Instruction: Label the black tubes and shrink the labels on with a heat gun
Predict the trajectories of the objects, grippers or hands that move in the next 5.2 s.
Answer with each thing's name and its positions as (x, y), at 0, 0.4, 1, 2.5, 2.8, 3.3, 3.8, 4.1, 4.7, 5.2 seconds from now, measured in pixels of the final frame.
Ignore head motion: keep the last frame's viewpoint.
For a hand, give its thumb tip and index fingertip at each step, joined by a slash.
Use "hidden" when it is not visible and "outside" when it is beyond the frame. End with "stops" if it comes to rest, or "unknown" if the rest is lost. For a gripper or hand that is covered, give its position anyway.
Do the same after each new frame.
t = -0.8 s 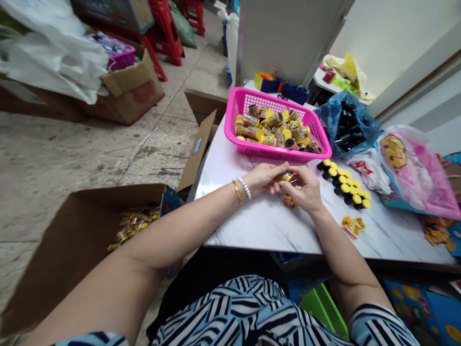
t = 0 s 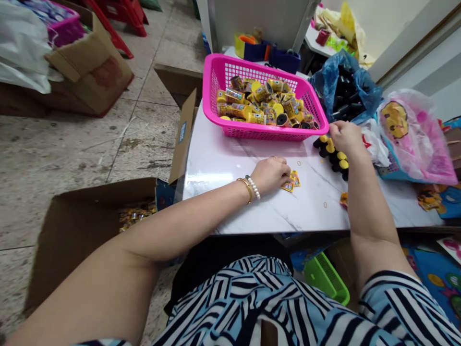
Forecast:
black tube with yellow cap: (321, 141) (325, 148) hidden (324, 163) (317, 161) (309, 160) (304, 161) (304, 161) (307, 158) (303, 160)
yellow printed label sleeve: hidden (288, 172) (297, 157) (291, 156) (291, 164) (289, 159) (287, 158) (287, 157) (287, 155) (292, 156)
left hand: (288, 178)/(286, 179) (288, 165)/(288, 166) (288, 153)/(286, 153) (293, 157)/(288, 159) (292, 160)/(288, 162) (287, 153)/(286, 156) (288, 152)/(287, 154) (285, 152)/(288, 154) (285, 148)/(285, 152) (290, 149)/(287, 152)
right hand: (329, 128)/(328, 127) (320, 148)/(319, 143) (300, 149)/(295, 161) (296, 161)/(292, 168) (310, 162)/(312, 155) (311, 165)/(308, 152) (299, 169)/(305, 157) (299, 168)/(305, 158) (307, 163)/(310, 153) (297, 167)/(307, 158)

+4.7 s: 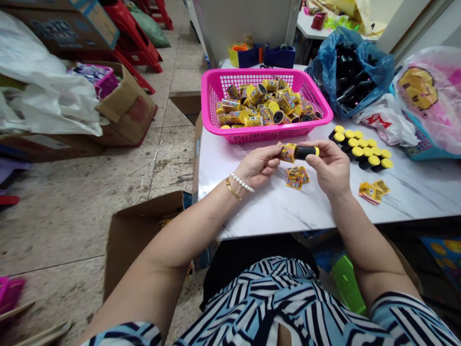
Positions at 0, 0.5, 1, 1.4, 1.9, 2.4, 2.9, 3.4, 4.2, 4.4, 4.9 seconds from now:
black tube with yellow cap: (305, 152) (303, 155) (283, 154) (278, 151) (280, 156) (282, 154) (280, 151) (292, 161) (290, 103) hidden hidden
yellow printed label sleeve: (287, 152) (291, 152) (282, 154) (276, 151) (278, 157) (280, 153) (278, 150) (289, 162) (288, 105) hidden hidden
left hand: (284, 145)/(284, 149) (288, 145)/(287, 149) (294, 158)/(289, 152) (288, 151)/(284, 149) (289, 146)/(280, 154) (287, 144)/(282, 149) (291, 149)/(285, 151) (289, 141)/(289, 160) (275, 125)/(288, 145) (291, 146)/(286, 151) (297, 173)/(293, 178)
right hand: (307, 157)/(310, 146) (298, 163)/(308, 152) (293, 163)/(291, 138) (290, 159)/(285, 151) (290, 163)/(287, 153) (286, 160)/(289, 152) (287, 156)/(285, 143) (292, 161)/(291, 152) (296, 116)/(293, 105) (312, 96)/(313, 76) (334, 141)/(337, 136)

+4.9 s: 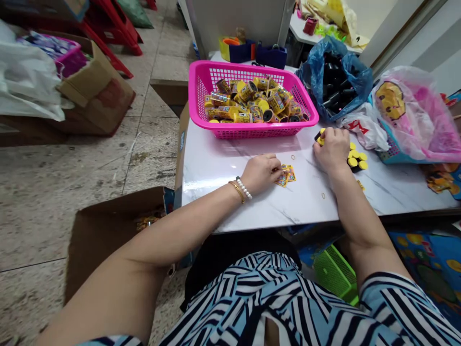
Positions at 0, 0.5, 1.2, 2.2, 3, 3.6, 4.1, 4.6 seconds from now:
black tube with yellow cap: (320, 135) (313, 151) (313, 151) (302, 147) (287, 155) (279, 155) (269, 157) (272, 164)
yellow printed label sleeve: (282, 173) (286, 154) (285, 154) (275, 151) (275, 154) (272, 155) (268, 156) (272, 163)
left hand: (283, 171)/(280, 175) (279, 155)/(280, 155) (281, 150)/(280, 158) (273, 148)/(272, 148) (277, 145)/(271, 152) (284, 161)/(276, 157) (281, 164)/(278, 157) (281, 155)/(274, 162)
right hand: (319, 143)/(321, 137) (286, 153)/(285, 161) (293, 145)/(287, 158) (300, 149)/(302, 140) (281, 161)/(287, 150) (284, 163)/(284, 144) (278, 167)/(279, 157) (275, 165)/(277, 148)

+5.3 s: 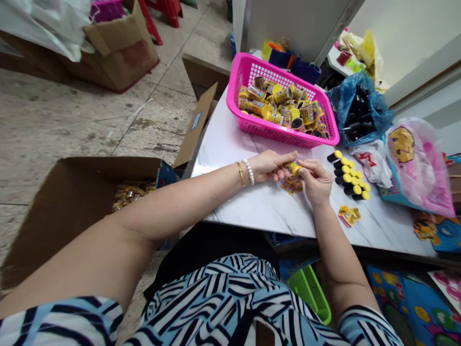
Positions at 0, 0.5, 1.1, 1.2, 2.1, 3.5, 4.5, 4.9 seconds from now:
black tube with yellow cap: (293, 167) (342, 97) hidden hidden hidden hidden hidden hidden
yellow printed label sleeve: (292, 167) (340, 96) hidden hidden hidden hidden hidden hidden
black tube with yellow cap: (334, 156) (334, 156) (336, 156) (333, 156) (329, 169) (329, 169) (329, 169) (324, 169)
yellow printed label sleeve: hidden hidden (292, 184) (291, 184) (305, 160) (308, 167) (303, 161) (291, 155)
left hand: (303, 150)/(292, 171) (296, 169)/(293, 169) (292, 181)/(293, 180) (290, 179)/(290, 181) (301, 151)/(296, 159) (306, 157)/(297, 164) (308, 164)/(297, 164) (293, 153)/(289, 155)
right hand: (298, 170)/(299, 162) (334, 98)/(344, 92) (334, 154)/(337, 152) (333, 155)/(336, 151) (312, 156)/(304, 169) (316, 157)/(303, 167) (310, 163)/(298, 169) (320, 171)/(322, 165)

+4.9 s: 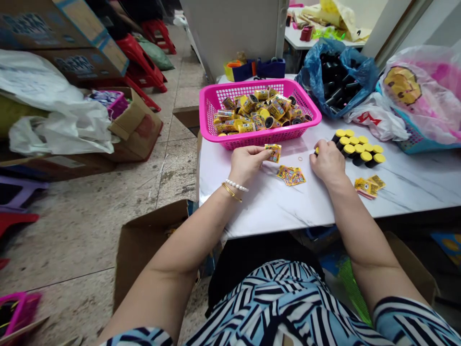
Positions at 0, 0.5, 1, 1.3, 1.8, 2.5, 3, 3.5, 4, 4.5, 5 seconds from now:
black tube with yellow cap: (318, 151) (288, 147) (289, 148) (287, 151) (285, 154) (284, 155) (275, 161) (277, 168) (273, 161) (276, 158) (275, 164)
yellow printed label sleeve: (272, 153) (274, 150) (275, 150) (274, 151) (275, 154) (274, 150) (272, 158) (273, 166) (271, 160) (273, 156) (274, 164)
left hand: (273, 151)/(271, 154) (271, 152)/(269, 150) (269, 148)/(270, 149) (273, 147)/(271, 149) (277, 146)/(273, 152) (279, 155)/(277, 148) (285, 167)/(278, 164) (286, 166)/(280, 168) (280, 159)/(278, 160) (280, 156)/(275, 148) (281, 149)/(276, 164)
right hand: (314, 155)/(315, 147) (293, 151)/(291, 140) (290, 153)/(293, 145) (287, 155)/(290, 148) (286, 159)/(289, 151) (287, 168)/(291, 152) (277, 176)/(278, 157) (282, 169)/(282, 161) (281, 171)/(282, 159) (280, 168)/(284, 153) (280, 168)/(279, 148)

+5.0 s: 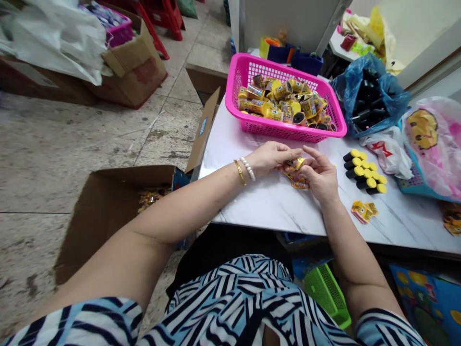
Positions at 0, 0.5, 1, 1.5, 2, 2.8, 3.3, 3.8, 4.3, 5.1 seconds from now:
black tube with yellow cap: (295, 162) (295, 165) (295, 164) (293, 167) (294, 163) (310, 106) hidden hidden hidden hidden
yellow printed label sleeve: (293, 162) (293, 165) (293, 165) (292, 169) (293, 165) (307, 105) hidden hidden hidden hidden
yellow printed label sleeve: hidden hidden hidden hidden hidden hidden hidden (302, 179) (278, 198) (290, 199)
left hand: (309, 150)/(294, 163) (308, 152)/(298, 168) (305, 148)/(295, 166) (305, 149)/(293, 169) (302, 148)/(292, 168) (299, 144)/(296, 144) (299, 165)/(297, 163) (297, 170)/(296, 172) (274, 196)/(270, 184) (275, 199)/(272, 203)
right hand: (298, 167)/(301, 148) (302, 164)/(304, 162) (298, 167)/(301, 157) (297, 168)/(297, 163) (298, 167)/(301, 167) (302, 118)/(314, 94) (320, 128)/(333, 105) (356, 174)/(361, 168) (332, 188)/(340, 181) (297, 198)/(294, 209)

